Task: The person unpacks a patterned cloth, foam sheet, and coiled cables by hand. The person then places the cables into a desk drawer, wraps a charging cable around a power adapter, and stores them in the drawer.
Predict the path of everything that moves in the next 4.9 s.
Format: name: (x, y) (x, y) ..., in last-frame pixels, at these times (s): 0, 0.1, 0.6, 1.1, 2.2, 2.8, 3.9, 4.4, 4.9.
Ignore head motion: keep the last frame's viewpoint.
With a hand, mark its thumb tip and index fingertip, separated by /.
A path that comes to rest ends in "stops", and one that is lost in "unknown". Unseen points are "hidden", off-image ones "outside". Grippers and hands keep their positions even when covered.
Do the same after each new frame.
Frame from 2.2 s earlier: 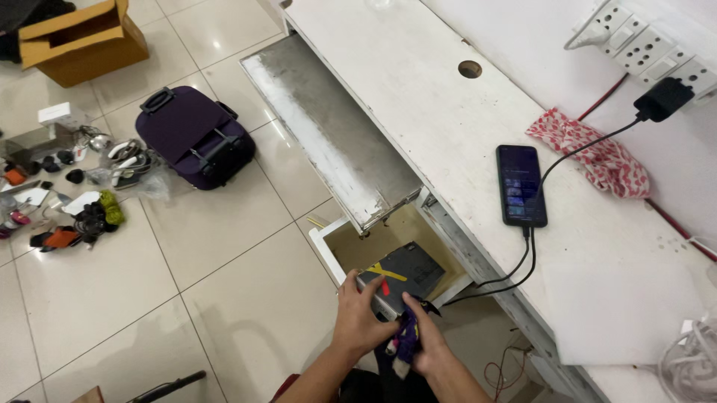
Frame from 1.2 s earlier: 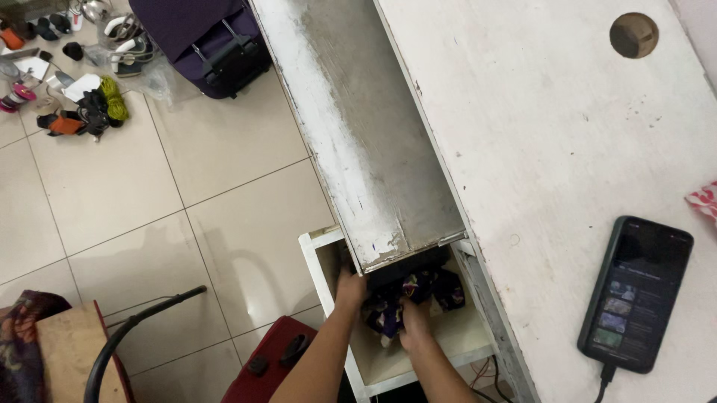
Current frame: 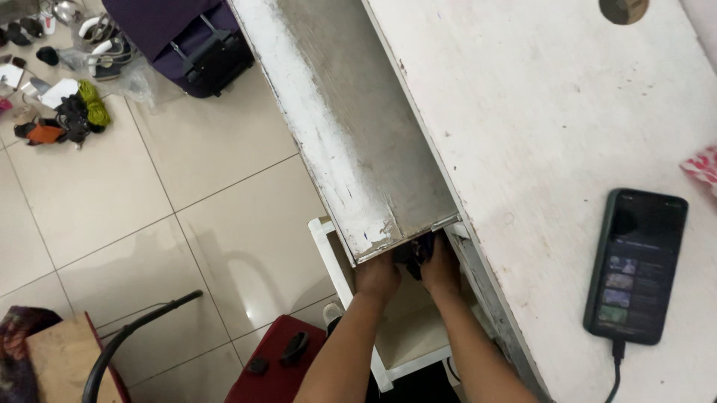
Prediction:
purple floral cloth: (413, 253) (414, 252) (398, 318) outside outside outside outside outside outside
left hand: (392, 268)/(389, 242) (384, 272)/(383, 241) (385, 301)/(382, 276) outside outside outside outside outside outside
right hand: (428, 258)/(437, 232) (424, 264)/(438, 238) (419, 330)/(426, 301) outside outside outside outside outside outside

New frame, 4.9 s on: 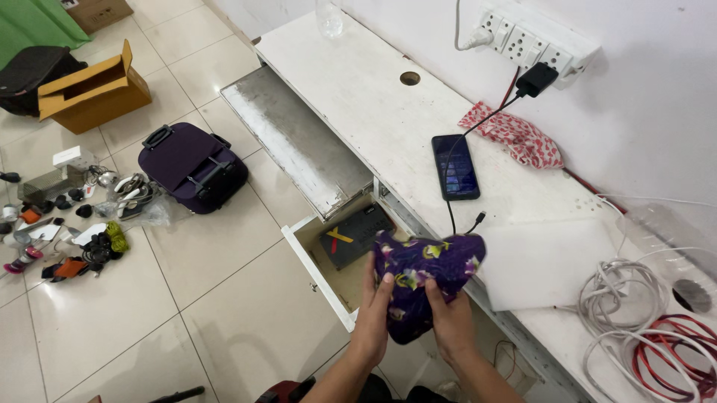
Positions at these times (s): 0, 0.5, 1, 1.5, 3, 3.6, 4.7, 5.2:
purple floral cloth: (421, 278) (405, 285) (403, 301) (398, 304) (525, 295) (567, 286) (516, 236) (558, 226)
white foam sheet: (546, 264) (546, 264) (546, 264) (546, 264) (546, 264) (555, 270) (517, 255) (506, 257)
left hand: (384, 278)/(377, 256) (396, 277)/(396, 272) (372, 270)/(368, 260) (367, 272)/(388, 275) (487, 307)/(475, 295) (491, 313)/(476, 284) (459, 266)/(459, 249) (458, 269)/(457, 251)
right hand: (432, 280)/(428, 275) (403, 301)/(435, 250) (409, 292)/(417, 281) (427, 293)/(402, 287) (508, 321)/(514, 286) (560, 310)/(568, 275) (499, 261)/(509, 225) (554, 247)/(544, 218)

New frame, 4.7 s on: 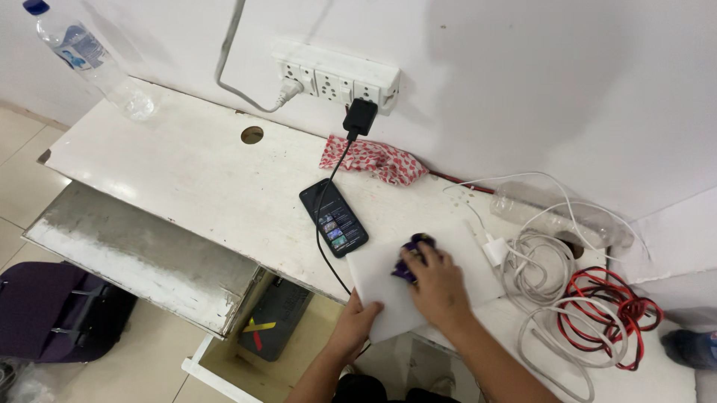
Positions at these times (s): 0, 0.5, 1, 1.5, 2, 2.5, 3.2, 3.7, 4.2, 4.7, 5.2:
purple floral cloth: (413, 256) (444, 228) (420, 309) (373, 250) (383, 262) (464, 260) (467, 250) (469, 291) (443, 251) (413, 273) (482, 258)
white foam sheet: (420, 278) (412, 284) (417, 284) (416, 284) (425, 285) (411, 289) (410, 289) (410, 283) (418, 294) (449, 276) (393, 283)
left hand: (379, 305)/(375, 283) (381, 307)/(374, 286) (362, 290)/(386, 285) (360, 289)/(383, 287) (356, 289)/(385, 287) (355, 289)/(378, 291) (354, 291)/(368, 291) (371, 301)/(369, 286) (378, 328)/(383, 298) (374, 332)/(382, 301) (350, 312)/(341, 299)
right hand: (410, 287)/(403, 249) (449, 248)/(430, 225) (426, 347)/(403, 306) (378, 273)/(360, 248) (388, 289)/(368, 264) (461, 290)/(448, 258) (465, 274)/(453, 243) (456, 312)/(461, 275) (440, 291)/(416, 265) (417, 319)/(392, 298) (479, 258)/(475, 227)

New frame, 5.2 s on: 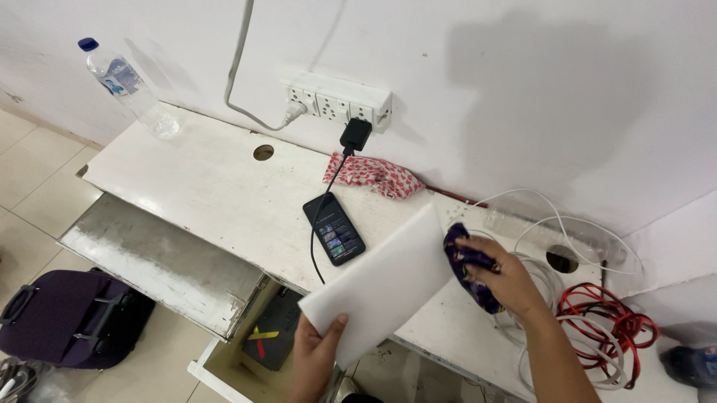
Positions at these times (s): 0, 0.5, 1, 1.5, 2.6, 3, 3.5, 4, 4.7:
purple floral cloth: (473, 266) (471, 263) (453, 286) (394, 348) (423, 328) (422, 332) (427, 332) (474, 328) (396, 310)
white foam sheet: (381, 285) (368, 254) (373, 240) (368, 240) (369, 220) (373, 224) (363, 219) (420, 256) (393, 281)
left hand: (343, 316)/(336, 304) (323, 294)/(310, 278) (332, 281)/(317, 269) (334, 274)/(318, 264) (404, 297)/(411, 295) (402, 301)/(405, 299) (393, 293)/(407, 300) (407, 313)/(409, 297) (364, 326)/(368, 318)
right hand: (470, 266)/(465, 237) (472, 255)/(483, 231) (456, 289)/(466, 266) (390, 356)/(388, 323) (422, 319)/(431, 294) (420, 320)/(429, 297) (427, 318)/(435, 294) (476, 334)/(492, 310) (410, 344)/(385, 309)

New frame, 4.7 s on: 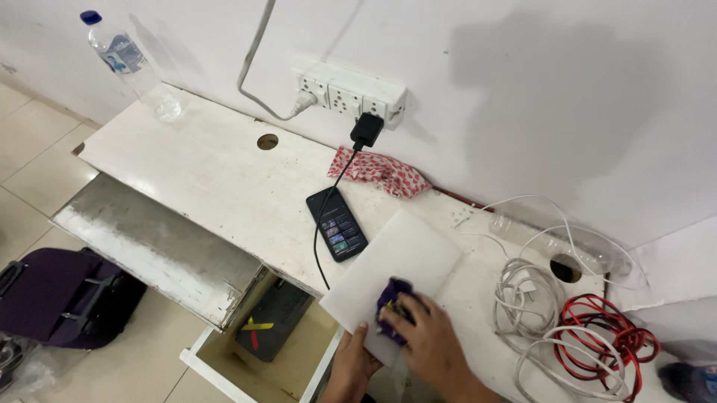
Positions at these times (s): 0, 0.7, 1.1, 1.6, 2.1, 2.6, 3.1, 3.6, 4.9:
purple floral cloth: (395, 309) (354, 293) (381, 255) (345, 343) (441, 274) (419, 271) (356, 341) (403, 318) (329, 368)
white foam sheet: (392, 280) (409, 292) (398, 306) (384, 295) (382, 323) (375, 342) (402, 348) (380, 363) (254, 379)
left hand: (361, 324)/(365, 315) (371, 340)/(377, 330) (364, 342)/(372, 337) (320, 326)/(359, 335) (350, 364)/(360, 362) (353, 394)/(362, 398) (367, 401)/(375, 400) (336, 391)/(357, 377) (203, 380)/(211, 374)
right hand: (408, 343)/(384, 308) (370, 325)/(345, 303) (383, 285)/(367, 257) (349, 381)/(330, 353) (442, 302)/(429, 275) (422, 291)/(409, 270) (375, 370)/(349, 350) (415, 353)/(392, 323) (328, 399)/(325, 361)

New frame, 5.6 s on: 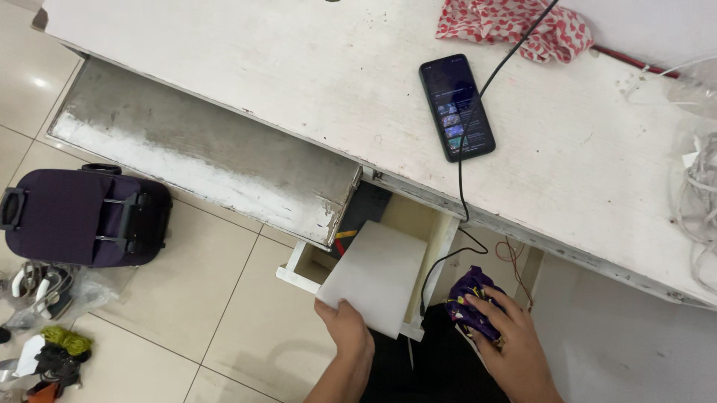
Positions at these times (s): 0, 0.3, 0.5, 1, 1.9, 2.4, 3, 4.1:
purple floral cloth: (474, 305) (473, 302) (477, 304) (471, 308) (412, 286) (410, 280) (415, 279) (411, 283)
white foam sheet: (373, 276) (384, 262) (392, 255) (393, 253) (398, 242) (395, 235) (403, 241) (402, 247)
left hand: (343, 300)/(325, 289) (358, 288)/(334, 277) (365, 285)/(344, 279) (380, 289)/(351, 275) (378, 278)/(355, 248) (389, 263)/(400, 235) (398, 269)/(408, 225) (390, 270)/(396, 219)
right hand: (471, 333)/(470, 299) (468, 332)/(467, 295) (472, 336)/(471, 300) (467, 336)/(464, 299) (415, 310)/(402, 280) (408, 304)/(402, 272) (414, 304)/(407, 273) (412, 310)/(400, 279)

